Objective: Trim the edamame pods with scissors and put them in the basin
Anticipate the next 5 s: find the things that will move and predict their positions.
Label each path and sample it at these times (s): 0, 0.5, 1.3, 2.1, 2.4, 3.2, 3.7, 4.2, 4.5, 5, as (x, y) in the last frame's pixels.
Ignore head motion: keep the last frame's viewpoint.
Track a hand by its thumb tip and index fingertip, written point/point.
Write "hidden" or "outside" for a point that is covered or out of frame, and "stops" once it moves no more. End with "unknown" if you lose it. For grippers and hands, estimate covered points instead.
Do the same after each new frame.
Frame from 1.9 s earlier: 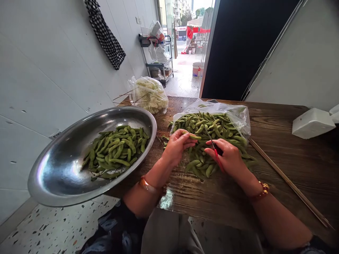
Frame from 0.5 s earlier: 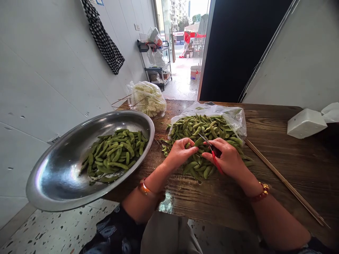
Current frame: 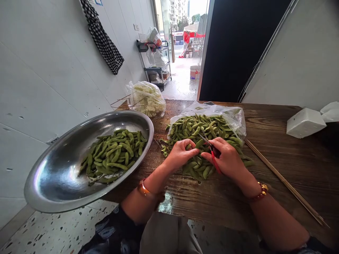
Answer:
red-handled scissors: (212, 152) (207, 157) (205, 157) (210, 154) (209, 153) (212, 151) (213, 152) (211, 151) (210, 153) (206, 157)
green edamame pod: (199, 143) (197, 147) (195, 147) (190, 136) (193, 142) (180, 141) hidden hidden hidden hidden
green edamame pod: hidden hidden hidden hidden hidden hidden hidden hidden (189, 144) (195, 148)
left hand: (201, 151)/(195, 152) (202, 149)/(203, 150) (204, 152)/(202, 154) (186, 134)/(182, 137) (194, 139)/(189, 141) (182, 132)/(179, 138) (188, 151)/(186, 152) (188, 149)/(189, 149) (193, 147)/(192, 143) (202, 152)/(201, 151)
right hand: (202, 154)/(205, 144) (200, 159)/(200, 153) (198, 160)/(200, 158) (201, 154)/(200, 149) (200, 155)/(200, 148) (202, 152)/(203, 150) (204, 151)/(205, 148) (202, 153)/(203, 148) (201, 155)/(201, 149) (197, 161)/(198, 153)

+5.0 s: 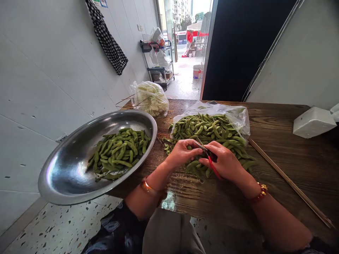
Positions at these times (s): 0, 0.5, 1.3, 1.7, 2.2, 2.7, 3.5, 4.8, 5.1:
red-handled scissors: (209, 156) (208, 156) (210, 153) (209, 155) (211, 154) (216, 152) (210, 156) stops
green edamame pod: (198, 147) (196, 147) (195, 140) (200, 145) (195, 144) hidden hidden hidden hidden
left hand: (205, 150)/(204, 150) (204, 150)/(204, 152) (196, 141)/(193, 141) (203, 147)/(200, 148) (198, 141)/(194, 143) (197, 167)/(195, 163) (204, 147)/(203, 149) (203, 152)/(201, 154) (203, 152)/(200, 154)
right hand: (200, 160)/(201, 152) (201, 159)/(201, 154) (201, 156)/(202, 148) (200, 157)/(202, 152) (202, 155)/(203, 151) (206, 151)/(207, 146) (201, 160)/(201, 151) (201, 160)/(204, 161) (202, 161)/(204, 163)

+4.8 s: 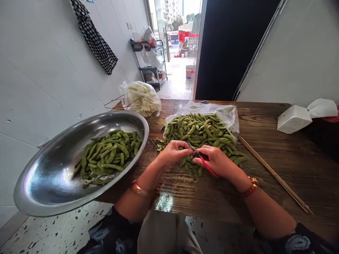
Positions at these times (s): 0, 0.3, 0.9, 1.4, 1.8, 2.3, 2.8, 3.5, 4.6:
red-handled scissors: (200, 156) (202, 156) (202, 152) (203, 153) (203, 153) (199, 151) (199, 145) (212, 146) (217, 147)
green edamame pod: (189, 148) (189, 149) (182, 139) (193, 144) (192, 144) (191, 145) (193, 142) hidden hidden
left hand: (195, 151)/(193, 153) (195, 151)/(192, 154) (183, 137)/(179, 137) (193, 143)/(190, 145) (194, 143)/(193, 145) (193, 144)/(190, 146) (197, 139)/(190, 145) (127, 136)/(118, 121) (192, 152)/(189, 153)
right hand: (193, 160)/(197, 160) (194, 161)/(196, 162) (194, 157)/(194, 148) (192, 155)/(196, 147) (193, 156)/(196, 148) (191, 155)/(194, 152) (193, 151)/(195, 150) (202, 145)/(202, 142) (209, 145)/(206, 139)

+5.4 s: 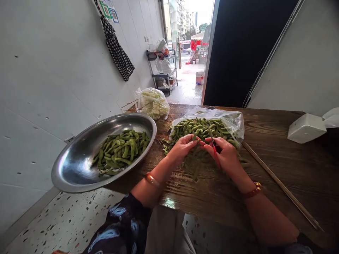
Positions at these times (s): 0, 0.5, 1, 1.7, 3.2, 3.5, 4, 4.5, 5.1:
red-handled scissors: (214, 147) (210, 149) (207, 151) (206, 151) (206, 152) (205, 151) (206, 151) (213, 148) (209, 149)
green edamame pod: (195, 137) (189, 134) (195, 140) (198, 143) (191, 139) (194, 141) (195, 143) hidden hidden
left hand: (200, 141)/(201, 141) (193, 138)/(198, 138) (196, 140)/(199, 143) (200, 145)/(202, 147) (193, 139)/(192, 139) (194, 141)/(193, 140) (197, 141)/(194, 142) (191, 136)/(191, 141) (197, 145)/(195, 147)
right hand: (204, 146)/(205, 142) (202, 149)/(203, 143) (198, 154)/(200, 146) (198, 154)/(200, 146) (197, 153)/(199, 145) (196, 155)/(199, 145) (197, 153)/(199, 147) (202, 147)/(204, 141) (200, 150)/(202, 143)

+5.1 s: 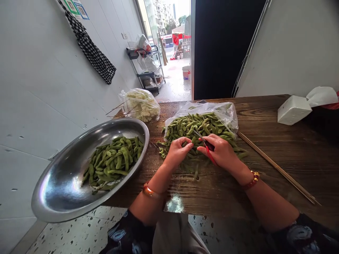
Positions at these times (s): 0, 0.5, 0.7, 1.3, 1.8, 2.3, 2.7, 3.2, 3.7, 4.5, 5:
green edamame pod: (189, 143) (191, 143) (190, 142) (189, 145) (189, 144) (189, 134) (193, 142) (195, 142) hidden hidden hidden
left hand: (195, 144)/(193, 146) (198, 144)/(196, 143) (196, 142)/(196, 144) (198, 146)/(200, 146) (196, 145)/(197, 146) (187, 138)/(185, 138) (196, 143)/(192, 143) (196, 143)/(193, 144) (186, 138)/(186, 139) (190, 142)/(189, 142) (191, 141)/(193, 138)
right hand: (198, 148)/(199, 141) (197, 152)/(198, 146) (197, 153)/(197, 146) (196, 155)/(197, 148) (197, 155)/(198, 151) (197, 151)/(198, 144) (195, 154)/(197, 146) (196, 154)/(198, 150) (199, 147)/(200, 141) (198, 148)/(199, 141) (197, 151)/(197, 143)

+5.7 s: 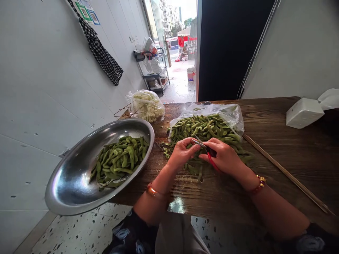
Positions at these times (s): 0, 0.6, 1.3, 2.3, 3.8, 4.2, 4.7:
left hand: (202, 145)/(201, 146) (205, 148)/(205, 148) (196, 141)/(193, 142) (200, 143)/(195, 144) (199, 150)/(197, 150) (200, 145)/(199, 145) (203, 148)/(203, 149)

